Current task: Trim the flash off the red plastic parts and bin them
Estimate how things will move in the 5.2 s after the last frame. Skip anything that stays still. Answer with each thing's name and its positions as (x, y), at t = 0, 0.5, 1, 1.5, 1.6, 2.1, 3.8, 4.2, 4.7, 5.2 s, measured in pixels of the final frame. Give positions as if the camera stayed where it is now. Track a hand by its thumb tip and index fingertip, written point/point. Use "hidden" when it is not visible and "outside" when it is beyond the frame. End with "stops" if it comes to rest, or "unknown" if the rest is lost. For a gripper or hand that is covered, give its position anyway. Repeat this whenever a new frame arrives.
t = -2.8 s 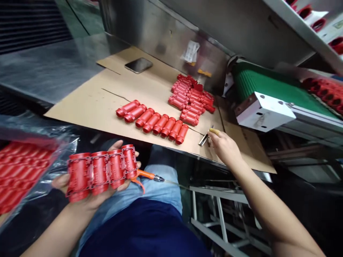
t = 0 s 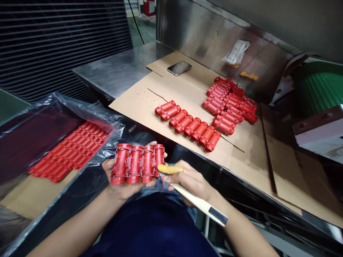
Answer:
cream-handled trimming knife: (195, 201) (194, 211) (198, 201) (195, 204) (193, 206) (174, 210) hidden (159, 218) (161, 209) (163, 215)
bunch of red plastic parts: (138, 163) (143, 161) (140, 161) (140, 163) (141, 163) (146, 162) stops
left hand: (111, 159)/(154, 141) (119, 154)/(159, 145) (114, 155)/(156, 141) (115, 157)/(154, 140) (116, 157)/(155, 141) (125, 158)/(157, 140) (127, 159)/(158, 147) (130, 157)/(158, 147) (128, 157)/(159, 144) (126, 159)/(161, 147)
right hand: (167, 186)/(163, 183) (174, 178)/(170, 178) (171, 182)/(168, 173) (168, 185)/(163, 180) (167, 185)/(161, 179) (152, 191)/(147, 185) unknown

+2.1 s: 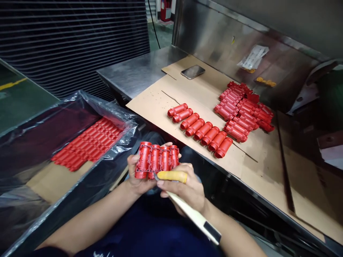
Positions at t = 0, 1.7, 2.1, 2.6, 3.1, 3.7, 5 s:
cream-handled trimming knife: (190, 212) hidden (176, 216) (184, 210) (181, 213) (170, 223) (201, 199)
bunch of red plastic parts: (156, 161) (157, 158) (155, 160) (158, 159) (157, 160) (157, 159) (147, 170)
left hand: (138, 155)/(168, 141) (140, 156)/(168, 147) (142, 154)/(169, 148) (142, 154)/(170, 145) (140, 156)/(172, 147) (142, 154)/(167, 147) (121, 166)/(164, 146)

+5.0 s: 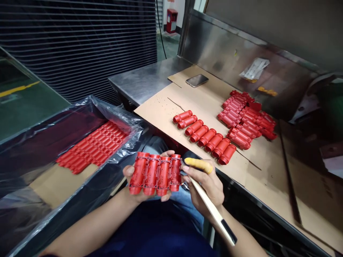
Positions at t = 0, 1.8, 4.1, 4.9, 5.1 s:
cream-handled trimming knife: (209, 205) (264, 186) (173, 140) (154, 142) (146, 142)
bunch of red plastic parts: (155, 174) (152, 159) (96, 180) (79, 167) (73, 162)
single red plastic part: hidden hidden (158, 156) (140, 159) (130, 162)
left hand: (132, 169)/(171, 151) (134, 158)/(167, 144) (101, 184)/(97, 175) unknown
right hand: (187, 175)/(184, 169) (242, 159)/(245, 153) (162, 151)/(162, 147) (142, 154)/(145, 153) (134, 152)/(136, 158)

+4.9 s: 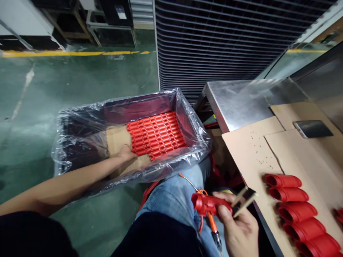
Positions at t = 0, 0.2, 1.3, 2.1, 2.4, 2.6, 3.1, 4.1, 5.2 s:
cream-handled trimming knife: (241, 202) (230, 193) outside outside outside outside outside outside outside
single red plastic part: (210, 205) (201, 203) (240, 233) (239, 233) (240, 235) (241, 236) (240, 236) (236, 232) hidden
right hand: (219, 204)/(217, 199) (216, 200)/(204, 196) outside outside outside outside outside (249, 248)/(235, 237) (222, 222)/(213, 218)

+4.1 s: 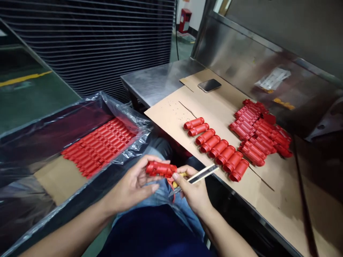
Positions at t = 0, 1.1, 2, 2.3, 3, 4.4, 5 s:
cream-handled trimming knife: (198, 176) (176, 175) (282, 190) (274, 181) (273, 189) stops
bunch of red plastic parts: (203, 133) (203, 133) (202, 136) (203, 135) hidden (158, 168) (158, 167)
left hand: (158, 178)/(161, 164) (105, 143)/(100, 146) (206, 147)/(204, 126) (206, 148)/(205, 128) unknown
right hand: (171, 172)/(171, 175) (151, 170)/(149, 172) (271, 191)/(270, 193) (272, 189)/(277, 189) (227, 199)/(230, 189) (192, 172)/(189, 166) (192, 175)/(188, 169)

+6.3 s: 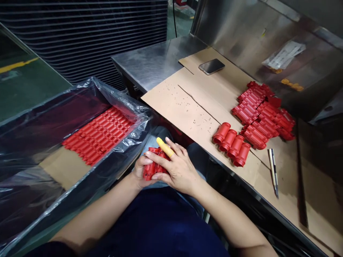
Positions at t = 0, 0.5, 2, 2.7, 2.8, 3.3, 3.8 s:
orange air blow gun: (174, 165) (169, 162) (176, 161) (190, 171) (187, 169) (180, 171) (180, 171)
cream-handled trimming knife: (273, 172) (273, 172) (273, 172) (273, 172) (273, 172) (273, 163) (315, 204)
bunch of red plastic parts: (156, 163) (125, 149) (109, 146) (114, 138) (121, 127) (195, 108) (201, 103)
single red plastic part: hidden hidden hidden hidden hidden (192, 117) (189, 138)
left hand: (152, 159)/(164, 153) (107, 151)/(126, 134) (91, 160)/(103, 129) (90, 149)/(106, 118) (114, 139)/(129, 109) (189, 122)/(199, 107) (190, 151)/(197, 132)
right hand: (151, 180)/(147, 154) (167, 169)/(171, 168) (173, 169)/(176, 171) (183, 176)/(183, 176) (180, 174)/(179, 175) (279, 176)/(276, 173) (277, 187)/(281, 192)

